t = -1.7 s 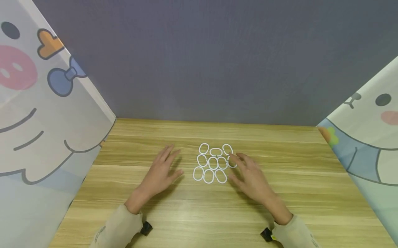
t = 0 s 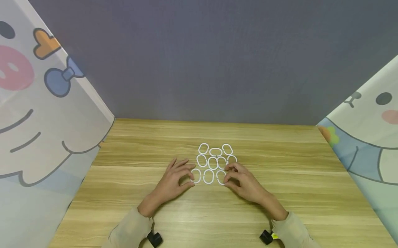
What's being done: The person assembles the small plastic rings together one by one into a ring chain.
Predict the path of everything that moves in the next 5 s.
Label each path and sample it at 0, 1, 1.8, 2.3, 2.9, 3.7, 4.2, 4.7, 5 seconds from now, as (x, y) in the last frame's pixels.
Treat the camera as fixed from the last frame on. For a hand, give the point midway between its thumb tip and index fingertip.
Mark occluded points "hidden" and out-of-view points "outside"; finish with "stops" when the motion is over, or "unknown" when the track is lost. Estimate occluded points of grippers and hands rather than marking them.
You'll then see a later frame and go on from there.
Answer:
white plastic oval ring: (195, 176) (194, 178) (194, 179) (199, 176) (199, 173) (204, 176) (205, 179) stops
white plastic oval ring: (222, 178) (224, 178) (224, 175) (222, 174) (216, 177) (214, 178) stops
left hand: (192, 187) (192, 190) (195, 184) (199, 181) (198, 180) (200, 182) stops
right hand: (226, 188) (226, 188) (226, 185) (224, 184) (217, 187) (217, 187) stops

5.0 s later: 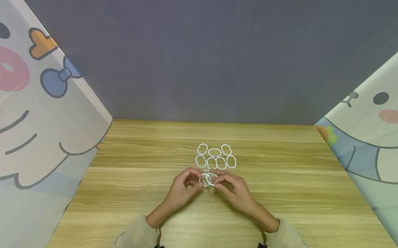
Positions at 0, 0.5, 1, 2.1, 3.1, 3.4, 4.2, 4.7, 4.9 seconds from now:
white plastic oval ring: (205, 180) (201, 185) (199, 185) (196, 181) (200, 179) (199, 181) (202, 181) stops
white plastic oval ring: (211, 180) (210, 182) (209, 181) (199, 172) (199, 174) (199, 176) (200, 175) (202, 175) (203, 176)
white plastic oval ring: (208, 177) (208, 177) (208, 177) (208, 177) (210, 183) (210, 184) (213, 184) (218, 179) (219, 180)
left hand: (202, 185) (200, 184) (201, 184) (194, 176) (194, 176) (194, 175) (194, 176) (195, 178) (197, 180)
right hand: (214, 190) (216, 188) (216, 189) (212, 189) (211, 187) (210, 189) (214, 186) (222, 177) (223, 177)

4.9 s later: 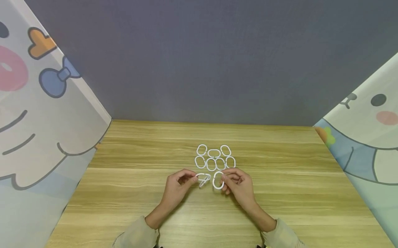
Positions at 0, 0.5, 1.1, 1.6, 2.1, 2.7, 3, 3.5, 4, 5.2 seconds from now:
white plastic oval ring: (204, 182) (205, 185) (205, 185) (204, 185) (205, 183) (199, 186) (196, 183) (194, 186) (194, 186) hidden
white plastic oval ring: (203, 177) (206, 181) (207, 183) (206, 182) (207, 182) (207, 185) (206, 183) (205, 188) stops
white plastic oval ring: (218, 180) (216, 182) (215, 185) (218, 180) (218, 178) (218, 177) (217, 179) (212, 183) (210, 184) (209, 184)
left hand: (196, 181) (200, 186) (202, 189) (201, 187) (201, 189) (195, 188) (191, 186) (202, 186) stops
right hand: (222, 178) (220, 181) (219, 183) (221, 178) (223, 180) (224, 179) (222, 181) (217, 186) (215, 191) (227, 176)

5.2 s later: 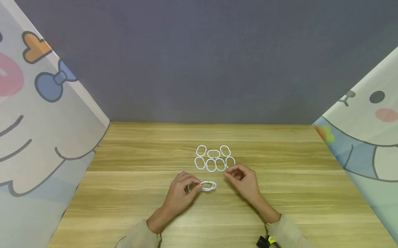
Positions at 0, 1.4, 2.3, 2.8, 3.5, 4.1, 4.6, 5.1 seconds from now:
white plastic oval ring: (206, 188) (206, 186) (205, 186) (206, 187) (200, 189) (197, 184) (188, 185) (188, 185)
white plastic oval ring: (230, 163) (230, 166) (216, 184) (220, 186) (220, 182) (216, 180) (212, 182) (210, 185)
left hand: (201, 189) (202, 190) (203, 192) (203, 192) (200, 189) (193, 185) (202, 188) (202, 189)
right hand: (227, 177) (233, 170) (216, 191) (218, 184) (223, 181) (223, 185) (217, 190) (215, 193)

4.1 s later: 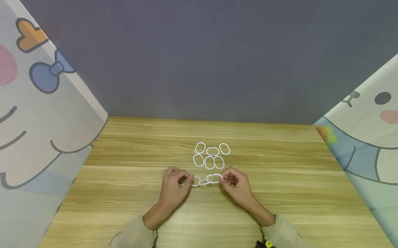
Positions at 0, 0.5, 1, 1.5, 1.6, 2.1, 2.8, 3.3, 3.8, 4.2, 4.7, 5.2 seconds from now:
white plastic oval ring: (195, 182) (186, 182) stops
white plastic oval ring: (215, 178) (210, 180) (208, 183) (206, 182) (206, 182) (206, 182) (206, 182) (206, 182) (207, 181) (208, 183) stops
white plastic oval ring: (219, 163) (219, 163) (219, 163) (219, 163) (219, 163) (219, 163) (223, 169) (222, 170) (221, 174) (220, 179) (215, 185) (217, 180)
left hand: (191, 182) (200, 186) (200, 187) (199, 185) (198, 185) (198, 185) (198, 185) (198, 185) (199, 187) stops
right hand: (221, 184) (215, 188) (213, 192) (216, 186) (218, 181) (222, 174) (223, 178) (226, 170) (225, 175) (224, 180) (218, 186) (221, 184)

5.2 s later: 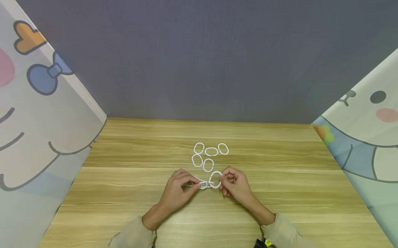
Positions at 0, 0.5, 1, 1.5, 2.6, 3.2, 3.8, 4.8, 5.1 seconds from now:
white plastic oval ring: (201, 185) (197, 183) (190, 182) (188, 183) hidden hidden hidden hidden hidden
white plastic oval ring: (216, 180) (220, 175) (214, 178) (211, 179) (206, 183) stops
white plastic oval ring: (208, 165) (208, 165) (208, 165) (208, 165) (208, 165) (208, 166) (209, 167) (218, 172) (219, 172)
left hand: (199, 189) (194, 184) (188, 181) (197, 184) (198, 187) stops
right hand: (220, 183) (224, 181) (217, 183) (215, 186) (217, 176) (208, 168) (207, 170) (215, 175) (218, 173)

